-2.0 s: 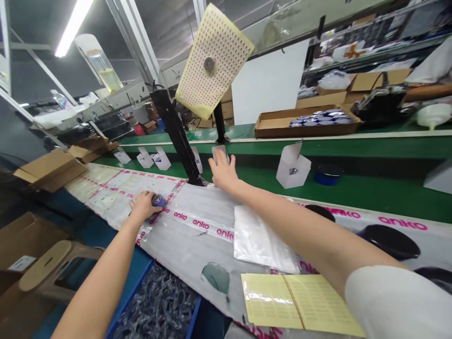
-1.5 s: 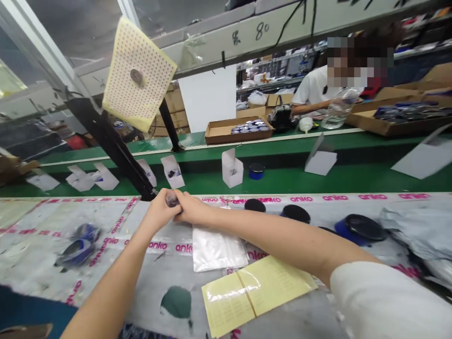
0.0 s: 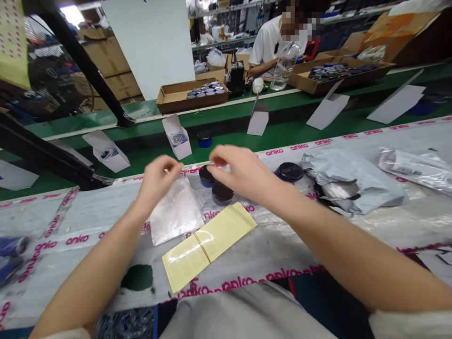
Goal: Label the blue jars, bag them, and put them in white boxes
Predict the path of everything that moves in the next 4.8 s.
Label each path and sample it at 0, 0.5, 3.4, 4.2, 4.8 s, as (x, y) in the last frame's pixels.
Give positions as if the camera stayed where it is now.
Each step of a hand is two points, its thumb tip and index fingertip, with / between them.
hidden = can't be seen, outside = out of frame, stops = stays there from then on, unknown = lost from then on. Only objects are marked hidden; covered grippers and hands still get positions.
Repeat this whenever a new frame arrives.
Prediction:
blue jar with black lid: (204, 138) (204, 138) (186, 182) (187, 207) (199, 211)
yellow label sheet: (208, 245) (205, 249) (202, 256) stops
left hand: (185, 166)/(182, 169) (222, 219)/(229, 214) (194, 193)/(186, 169) (204, 224)/(188, 186) (208, 229)/(206, 198)
right hand: (211, 170)/(209, 167) (232, 221)/(230, 216) (249, 211)/(249, 218) (196, 210)/(197, 215) (207, 214)/(207, 221)

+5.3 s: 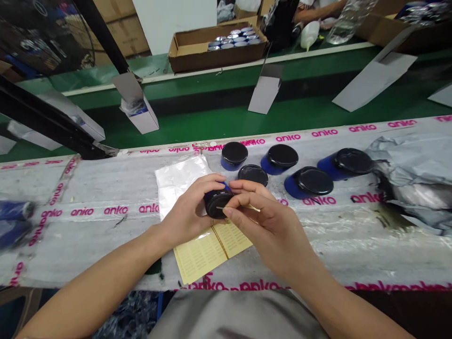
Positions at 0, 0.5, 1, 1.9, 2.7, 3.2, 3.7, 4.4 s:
blue jar with black lid: (218, 202) (217, 201) (216, 201) (220, 203) (148, 152) (148, 152) (148, 152) (188, 177)
yellow label sheet: (215, 246) (215, 246) (215, 246) (215, 246) (229, 235) (230, 236) (228, 237) (223, 242)
left hand: (229, 219)/(229, 189) (229, 219)/(228, 188) (228, 217)/(229, 187) (229, 218)/(229, 188) (150, 150)/(127, 131) (209, 202)/(210, 190) (163, 156)/(137, 133) (195, 188)/(178, 160)
right hand: (228, 206)/(226, 216) (228, 207)/(224, 212) (231, 207)/(226, 210) (222, 199)/(228, 188) (264, 215)/(265, 200) (265, 233)/(256, 214) (272, 226)/(264, 214) (192, 182)/(187, 174)

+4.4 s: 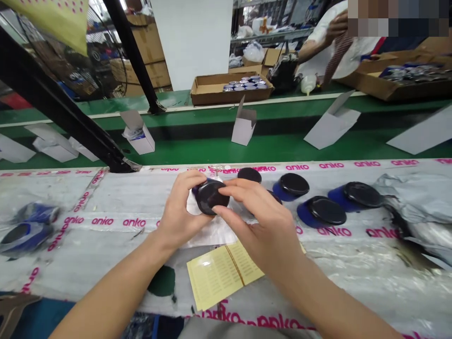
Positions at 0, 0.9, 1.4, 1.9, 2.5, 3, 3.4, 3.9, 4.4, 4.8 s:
blue jar with black lid: (210, 196) (211, 199) (180, 171) (186, 175) (181, 173) (213, 166) (213, 168) stops
clear plastic bag: hidden hidden hidden hidden (206, 210) (189, 190) (183, 185) (182, 174) (180, 179) (169, 163)
left hand: (218, 207)/(209, 180) (220, 206)/(212, 185) (194, 180)/(180, 162) (198, 180)/(195, 168) (203, 194)/(206, 196) (179, 170)/(171, 161) (170, 167)/(153, 154) (177, 173)/(173, 184) (171, 174)/(176, 186) (159, 159)/(147, 171)

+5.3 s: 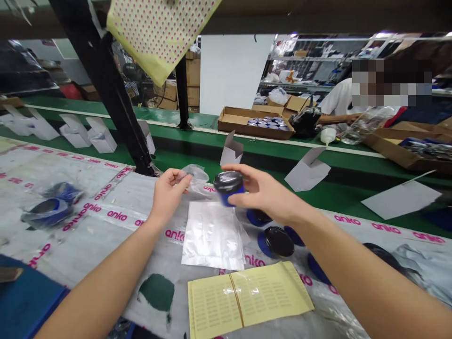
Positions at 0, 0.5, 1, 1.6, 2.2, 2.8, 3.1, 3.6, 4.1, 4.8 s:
blue jar with black lid: (229, 186) (212, 196) (220, 187) (199, 192) (230, 151) (224, 152) (223, 154) (231, 159) (246, 169) (246, 169)
clear plastic bag: (198, 181) (203, 182) (215, 180) (199, 191) (232, 148) (225, 150) (225, 153) (232, 159) (246, 169) (246, 169)
left hand: (192, 177)/(186, 179) (201, 185)/(204, 185) (203, 191)/(207, 192) (192, 183)/(191, 186) (209, 166)/(196, 158) (221, 166)/(219, 152) (220, 164)/(219, 152) (222, 164)/(218, 150) (218, 166)/(215, 158) (274, 280)/(286, 282)
right hand: (224, 198)/(219, 168) (208, 207)/(207, 181) (213, 184)/(226, 183) (212, 186)/(210, 184) (224, 153)/(225, 153) (224, 156)/(222, 152) (224, 164)/(217, 157) (217, 168)/(215, 156) (248, 174)/(240, 169) (292, 292)/(288, 285)

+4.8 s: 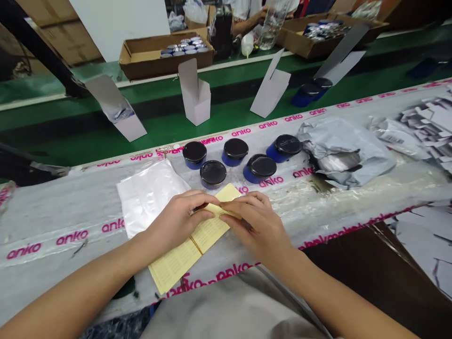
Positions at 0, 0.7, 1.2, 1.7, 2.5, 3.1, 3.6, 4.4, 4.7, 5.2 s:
left hand: (213, 211)/(222, 206) (214, 208)/(218, 215) (214, 205)/(222, 209) (219, 207)/(224, 200) (221, 208)/(212, 189) (227, 206)/(218, 179) (224, 201)/(214, 182) (222, 200)/(214, 178) (192, 168)/(181, 147) (188, 166)/(188, 127)
right hand: (225, 212)/(219, 210) (225, 212)/(219, 215) (225, 212)/(219, 218) (236, 194)/(235, 196) (235, 193)/(236, 200) (225, 193)/(224, 199) (223, 198)/(221, 201) (234, 178)/(232, 185) (239, 180)/(237, 183) (221, 153)/(222, 158)

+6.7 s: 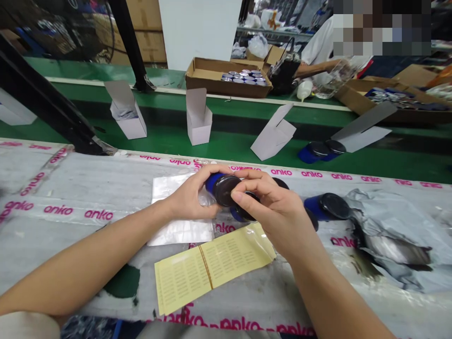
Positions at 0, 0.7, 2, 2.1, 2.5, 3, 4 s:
blue jar with black lid: (223, 188) (223, 195) (223, 194) (223, 194) (223, 194) (226, 198) (247, 180)
left hand: (221, 208)/(232, 175) (220, 214)/(234, 182) (223, 216)/(236, 183) (222, 216)/(236, 182) (221, 215)/(236, 183) (218, 215)/(235, 185) (172, 127)/(149, 105)
right hand: (233, 192)/(232, 198) (242, 191)/(238, 195) (234, 197)/(231, 203) (234, 197)/(231, 203) (236, 197)/(233, 200) (235, 191)/(245, 190) (243, 188)/(246, 164)

